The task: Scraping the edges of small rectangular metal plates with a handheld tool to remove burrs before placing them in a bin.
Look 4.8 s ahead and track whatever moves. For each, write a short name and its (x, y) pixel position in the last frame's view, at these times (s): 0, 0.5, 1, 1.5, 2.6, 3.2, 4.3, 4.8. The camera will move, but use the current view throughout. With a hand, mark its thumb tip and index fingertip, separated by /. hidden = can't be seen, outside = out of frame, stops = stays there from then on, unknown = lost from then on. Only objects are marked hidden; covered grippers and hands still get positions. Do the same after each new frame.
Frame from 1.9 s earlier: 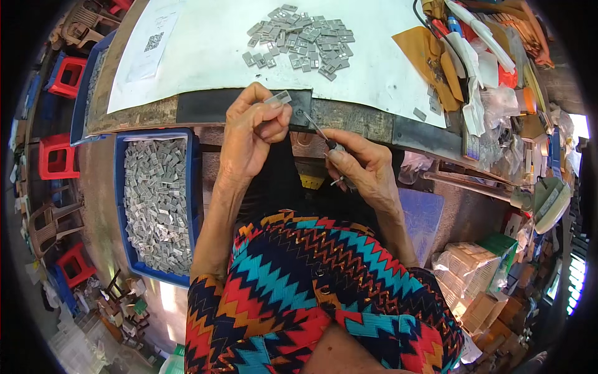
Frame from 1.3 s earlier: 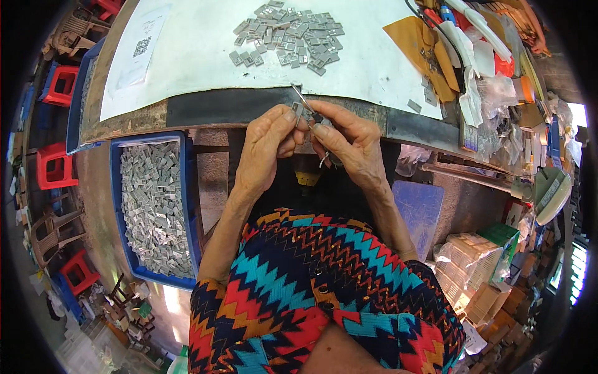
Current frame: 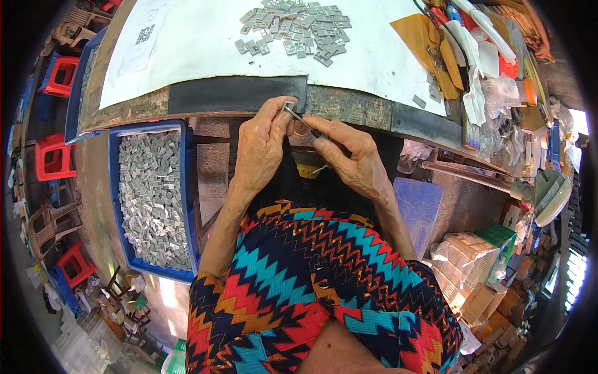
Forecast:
scraping tool with gray wrapped handle: (316, 133) (309, 133) (278, 147) (295, 163) (301, 165) (339, 115) (323, 124) (317, 136)
small gray metal plate: (240, 47) (240, 47) (240, 47) (240, 47) (239, 53) (311, 132) (285, 106) (284, 106)
left hand: (288, 115)/(295, 105) (284, 119)/(286, 104) (233, 126)/(232, 107) (134, 177)/(130, 165) (233, 57)/(231, 52) (304, 128)/(305, 122) (287, 110)/(295, 100) (284, 109)/(290, 99)
right hand: (316, 146)/(309, 121) (310, 153)/(306, 120) (279, 158)/(271, 133) (292, 173)/(283, 152) (302, 173)/(293, 153) (319, 131)/(317, 116) (323, 136)/(314, 115) (320, 151)/(309, 123)

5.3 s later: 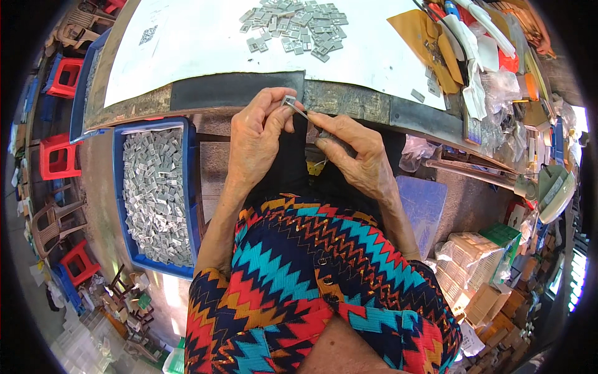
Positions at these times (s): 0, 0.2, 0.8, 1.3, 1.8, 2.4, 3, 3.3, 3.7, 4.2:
scraping tool with gray wrapped handle: (320, 130) (317, 127) (310, 128) (317, 129) (310, 140) (296, 159) (294, 157) (299, 147) (314, 117) (305, 113)
small gray metal plate: (252, 45) (252, 45) (252, 45) (252, 45) (252, 45) (248, 44) (250, 48) (247, 40) (249, 58) (276, 82)
left hand: (291, 107)/(294, 97) (289, 106)/(292, 94) (279, 99)/(284, 85) (285, 100)/(285, 89) (225, 40)/(236, 38) (250, 51)/(253, 41) (251, 52)/(242, 47) (244, 47)/(235, 44) (252, 61)/(252, 55) (276, 87)/(279, 84)
right hand: (324, 145)/(314, 116) (321, 144)/(314, 117) (311, 141)/(303, 123) (322, 124)/(304, 114) (316, 137)/(298, 133) (297, 160)/(284, 157) (293, 157)/(281, 156) (300, 150)/(285, 146) (318, 118)/(296, 111) (309, 124)/(297, 100)

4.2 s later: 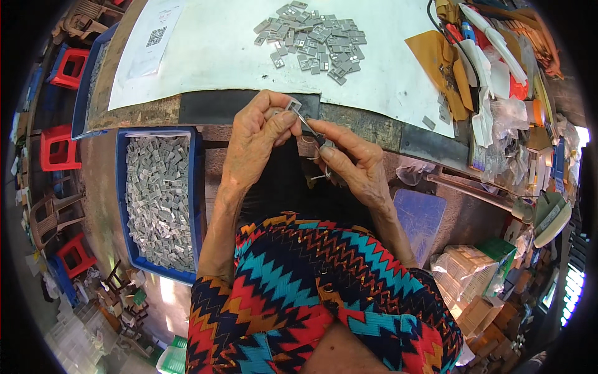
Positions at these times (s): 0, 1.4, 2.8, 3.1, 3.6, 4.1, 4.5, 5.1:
scraping tool with gray wrapped handle: (320, 140) (304, 159) (310, 183) (317, 177) (369, 139) (346, 150) (354, 137) (328, 151)
small gray metal plate: (293, 107) (276, 127) hidden hidden hidden hidden hidden hidden
small gray metal plate: (278, 60) (278, 60) (303, 67) (300, 68) (326, 115) (334, 157) (316, 129) (304, 118)
left hand: (293, 111)/(295, 108) (274, 132)/(274, 126) (294, 67)/(302, 58) (294, 67)/(298, 59) (324, 114)/(326, 106) (332, 160)/(337, 156) (317, 134)/(324, 126) (302, 122)/(305, 115)
right hand: (323, 152)/(312, 125) (305, 159)/(289, 143) (309, 188)/(300, 178) (317, 184)/(306, 174) (350, 156)/(354, 128) (336, 163)/(341, 142) (353, 145)/(341, 126) (327, 167)/(325, 136)

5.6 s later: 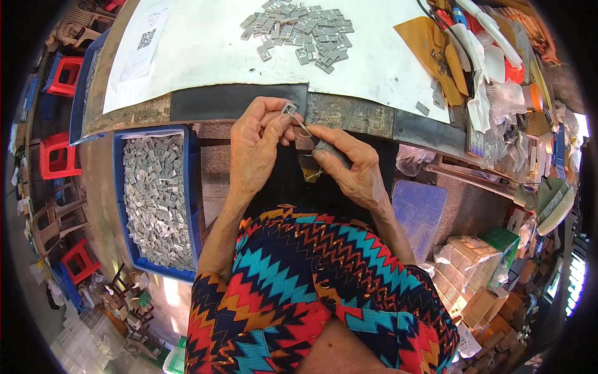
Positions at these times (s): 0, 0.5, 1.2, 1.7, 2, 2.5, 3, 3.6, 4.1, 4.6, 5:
scraping tool with gray wrapped handle: (317, 141) (318, 142) (314, 142) (316, 144) (319, 140) (322, 151) (318, 151) (347, 129) (345, 142) (343, 151) (329, 155)
small gray metal plate: (264, 53) (264, 53) (264, 53) (264, 53) (264, 53) (264, 53) (262, 56) (320, 119) (330, 148) (307, 126) (302, 122)
left hand: (287, 113)/(290, 108) (288, 113)/(291, 109) (284, 122)/(285, 112) (291, 123)/(292, 112) (287, 111)/(293, 99) (253, 44)/(259, 43) (260, 56)/(260, 48) (309, 112)/(313, 106) (325, 145)/(334, 143) (307, 128)/(317, 117) (302, 126)/(303, 119)
right hand: (318, 157)/(312, 131) (320, 155)/(312, 131) (315, 161)/(309, 133) (317, 161)/(316, 133) (318, 151)/(317, 126) (321, 163)/(315, 145) (316, 164)/(309, 139) (331, 144)/(338, 114) (328, 157)/(331, 140) (342, 165)/(339, 134) (329, 173)/(324, 142)

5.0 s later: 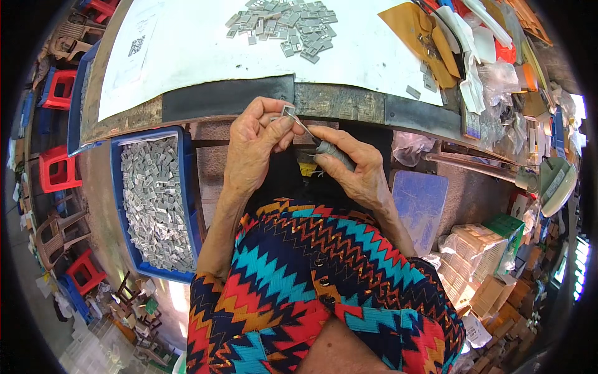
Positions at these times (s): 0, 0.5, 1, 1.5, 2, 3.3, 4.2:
scraping tool with gray wrapped handle: (319, 143) (316, 143) (311, 147) (289, 157) (302, 163) (306, 163) (338, 136)
small gray metal plate: (288, 112) (285, 114) (286, 118) (242, 125) hidden hidden hidden
small gray metal plate: hidden hidden hidden hidden hidden (291, 58) (279, 73)
left hand: (288, 116)/(290, 109) (287, 120)/(287, 111) (285, 122)/(286, 115) (243, 129)/(243, 116) (142, 171)/(141, 159) (279, 56)/(289, 44) (270, 73)/(271, 66)
right hand: (319, 161)/(312, 130) (317, 160)/(311, 131) (311, 164)/(308, 134) (290, 169)/(282, 141) (302, 176)/(293, 154) (306, 175)/(300, 153) (341, 150)/(325, 124)

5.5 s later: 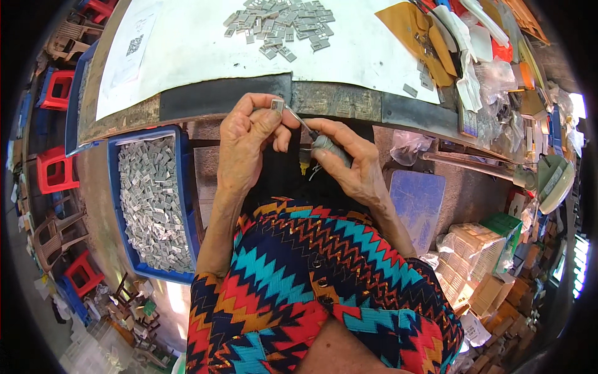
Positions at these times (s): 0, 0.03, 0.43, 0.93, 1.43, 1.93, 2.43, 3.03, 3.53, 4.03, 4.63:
scraping tool with gray wrapped handle: (316, 137) (315, 138) (314, 139) (305, 138) (303, 137) (318, 143) (307, 154) (315, 140) (321, 123) (311, 131) (309, 132)
small gray metal plate: (278, 107) (277, 106) (281, 109) (275, 109) (274, 105) (245, 71) hidden hidden hidden hidden hidden
small gray metal plate: hidden hidden hidden hidden hidden hidden hidden (260, 39) (279, 85) (277, 105) (278, 107)
left hand: (277, 110)/(282, 105) (277, 109)/(281, 105) (280, 112)/(282, 108) (275, 117)/(275, 104) (271, 115)/(273, 104) (253, 49)/(259, 54) (273, 42)/(271, 37) (254, 41)/(262, 38) (274, 88)/(278, 75) (265, 98)/(282, 96) (267, 102)/(280, 102)
right hand: (320, 151)/(311, 122) (319, 153)/(309, 123) (317, 155)/(308, 126) (309, 158)/(303, 128) (304, 155)/(299, 127) (318, 153)/(308, 134) (309, 165)/(298, 147) (317, 152)/(309, 132) (321, 137)/(314, 111) (312, 146)/(307, 118) (311, 145)/(303, 123)

